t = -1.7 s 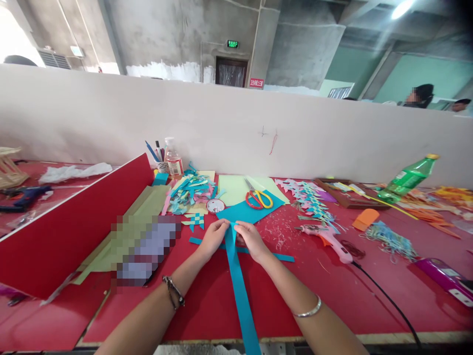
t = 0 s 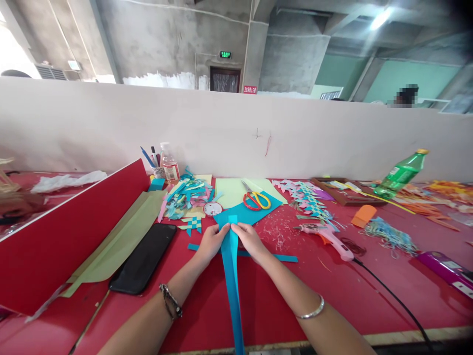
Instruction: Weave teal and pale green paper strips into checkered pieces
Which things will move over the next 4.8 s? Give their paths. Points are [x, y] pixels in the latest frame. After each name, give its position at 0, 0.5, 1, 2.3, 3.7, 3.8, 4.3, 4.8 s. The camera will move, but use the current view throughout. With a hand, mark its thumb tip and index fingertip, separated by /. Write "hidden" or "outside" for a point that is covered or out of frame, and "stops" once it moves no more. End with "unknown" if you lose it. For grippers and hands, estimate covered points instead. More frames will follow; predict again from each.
teal paper strip: [231, 278] [230, 275] [240, 272] [228, 263] [228, 260] [227, 260] [225, 263] [231, 258]
right hand: [232, 224]/[241, 234] [232, 224]/[242, 235] [239, 217]/[245, 230] [231, 224]/[238, 239] stops

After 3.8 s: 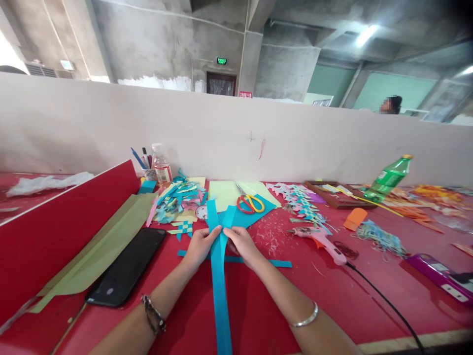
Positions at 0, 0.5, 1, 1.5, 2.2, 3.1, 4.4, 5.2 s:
teal paper strip: [218, 266] [216, 270] [222, 265] [221, 255] [217, 251] [216, 244] [218, 229] [215, 226]

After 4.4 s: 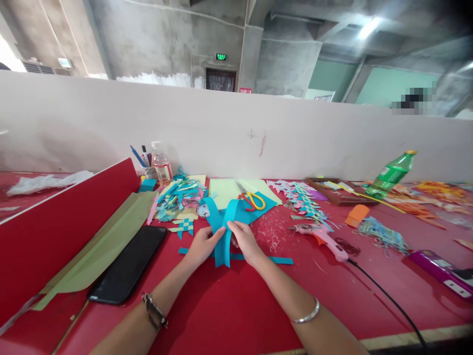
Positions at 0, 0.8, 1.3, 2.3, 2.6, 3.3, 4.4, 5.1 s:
teal paper strip: [218, 227] [216, 223] [215, 221] [215, 225] [215, 223] [215, 221] [209, 212] [214, 209]
teal paper strip: [229, 223] [227, 221] [227, 220] [226, 223] [225, 222] [229, 219] [228, 212] [232, 210]

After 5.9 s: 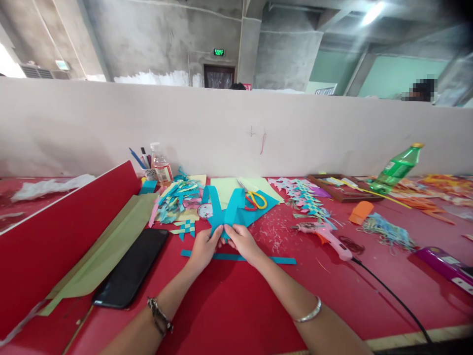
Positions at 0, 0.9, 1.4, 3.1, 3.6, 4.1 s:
teal paper strip: [216, 209] [215, 208] [208, 207] [210, 212] [222, 267] [235, 269]
teal paper strip: [231, 210] [231, 207] [249, 200] stops
left hand: [223, 226]/[224, 244] [222, 227]/[223, 245] [214, 220]/[218, 240] [219, 225]/[221, 243] [235, 281]/[223, 312] [217, 269]/[211, 280]
right hand: [224, 225]/[229, 237] [224, 224]/[230, 236] [245, 204]/[249, 218] unknown

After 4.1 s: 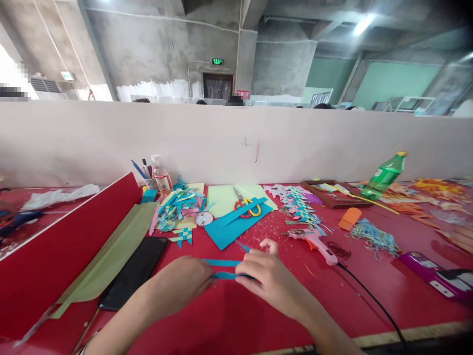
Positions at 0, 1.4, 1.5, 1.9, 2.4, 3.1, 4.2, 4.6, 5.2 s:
teal paper strip: [226, 276] [284, 298] [281, 296] [280, 299] [277, 297] [274, 297] stops
left hand: [210, 276]/[206, 286] [238, 307]/[237, 311] [236, 305]/[236, 308] [232, 307]/[232, 308] [226, 303]/[225, 306] [225, 302]/[224, 303] [231, 306]/[230, 307] [228, 299]/[223, 306] [225, 296]/[224, 299]
right hand: [239, 278]/[242, 283] [254, 303]/[252, 308] [255, 303]/[254, 308] [249, 307]/[246, 306] [245, 301]/[246, 306] [245, 301]/[250, 303] [245, 303]/[247, 305] [246, 298]/[252, 301] [247, 298]/[253, 300]

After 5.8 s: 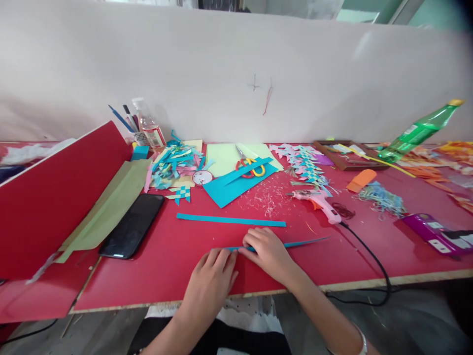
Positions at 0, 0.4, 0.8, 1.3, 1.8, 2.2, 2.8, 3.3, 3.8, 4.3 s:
teal paper strip: [270, 247] [264, 249] [270, 248] [257, 251] [254, 251] [247, 247] [243, 246] [245, 244] [244, 245] [238, 245]
left hand: [230, 269]/[237, 254] [241, 281]/[239, 253] [242, 279]/[241, 252] [253, 252]/[252, 255] [259, 250]/[252, 251] [261, 253]/[258, 250] [267, 246]/[262, 246] [258, 246]/[256, 248] [258, 245]/[255, 246] [281, 248]/[275, 244]
right hand: [241, 249]/[248, 249] [263, 246]/[267, 249] [281, 246]/[284, 248] [270, 251]/[270, 253] [279, 246]/[281, 246] [282, 247]/[281, 250] [286, 245]/[289, 250] [292, 245]/[296, 249] [298, 243]/[301, 247] [297, 244]/[299, 246]

